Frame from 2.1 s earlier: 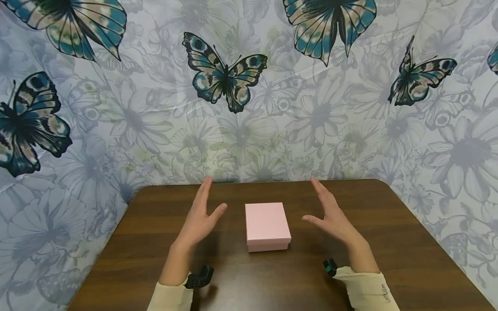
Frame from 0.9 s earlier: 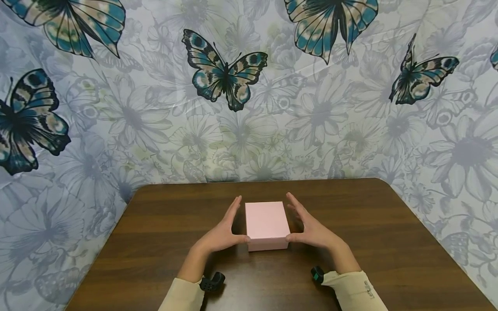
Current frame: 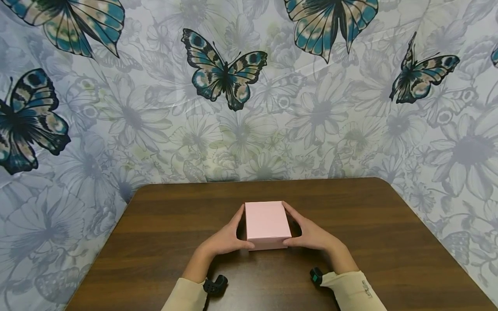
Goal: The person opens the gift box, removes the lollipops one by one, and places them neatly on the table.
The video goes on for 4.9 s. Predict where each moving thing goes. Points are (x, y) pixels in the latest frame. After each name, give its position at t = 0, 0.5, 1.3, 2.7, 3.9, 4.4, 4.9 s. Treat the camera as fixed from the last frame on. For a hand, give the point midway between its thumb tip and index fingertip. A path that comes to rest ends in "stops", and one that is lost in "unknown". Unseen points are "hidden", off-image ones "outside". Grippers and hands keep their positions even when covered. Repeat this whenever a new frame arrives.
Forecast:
pink box lid: (267, 221) (268, 220) (268, 218) (267, 211) (267, 205) stops

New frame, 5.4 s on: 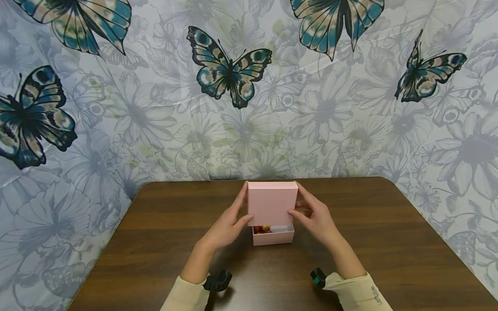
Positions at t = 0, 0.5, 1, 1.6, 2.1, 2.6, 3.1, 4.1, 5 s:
pink box lid: (272, 203) (272, 200) (275, 204) (275, 207) (271, 210) (267, 210) (251, 210) (222, 215) (204, 225)
left hand: (249, 200) (251, 199) (253, 204) (253, 205) (250, 208) (248, 207) (233, 210) (207, 219) (190, 230)
right hand: (293, 198) (291, 200) (289, 198) (291, 198) (289, 204) (288, 205) (272, 205) (240, 217) (217, 229)

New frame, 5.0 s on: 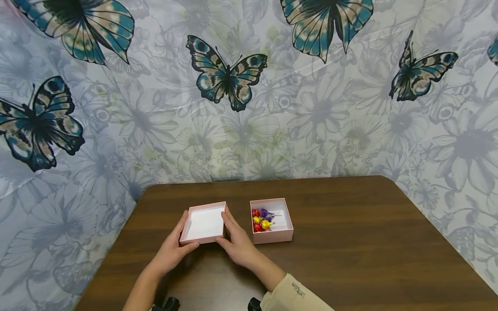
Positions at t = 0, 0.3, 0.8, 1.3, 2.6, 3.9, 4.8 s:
left hand: (192, 228) (194, 229) (195, 230) (194, 231) (203, 204) (235, 185) (247, 200)
right hand: (217, 226) (216, 227) (219, 230) (218, 232) (225, 211) (295, 178) (285, 188)

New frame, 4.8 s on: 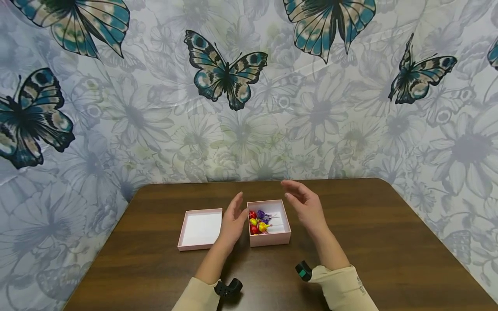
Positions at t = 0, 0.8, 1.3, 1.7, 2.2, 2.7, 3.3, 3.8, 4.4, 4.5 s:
yellow lollipop: (263, 227) (263, 227) (263, 227) (263, 227) (262, 226) (263, 226) (262, 226) (262, 226) (261, 219) (261, 217)
left hand: (245, 202) (251, 210) stops
right hand: (284, 189) (267, 204) (259, 216) (260, 225) (259, 228) (259, 228) (259, 230) (258, 229) (257, 221) (257, 219)

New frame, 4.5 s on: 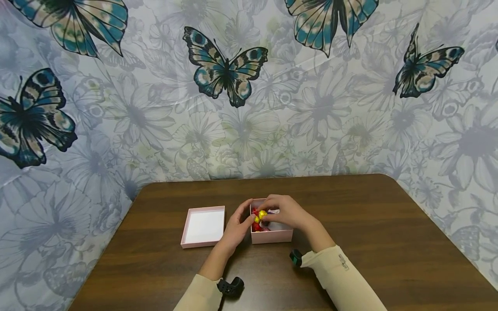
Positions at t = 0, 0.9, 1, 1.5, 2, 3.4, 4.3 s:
yellow lollipop: (263, 214) (285, 194) (289, 192) (308, 185) (309, 190) (303, 201) (302, 202)
right hand: (259, 217) (285, 194) (289, 192) (309, 184) (310, 189) (304, 198) (304, 197)

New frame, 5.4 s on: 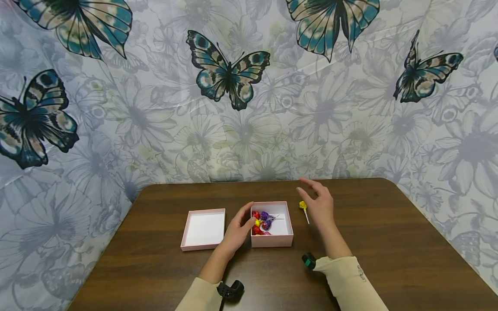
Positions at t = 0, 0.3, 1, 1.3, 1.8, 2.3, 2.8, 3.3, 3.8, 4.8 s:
pink lollipop: (265, 225) (265, 225) (265, 225) hidden hidden hidden hidden (265, 231) (264, 230) (282, 201)
right hand: (300, 185) (290, 186) (264, 216) (262, 227) (264, 236) (265, 237) (265, 236) (264, 237) (261, 233) (281, 201)

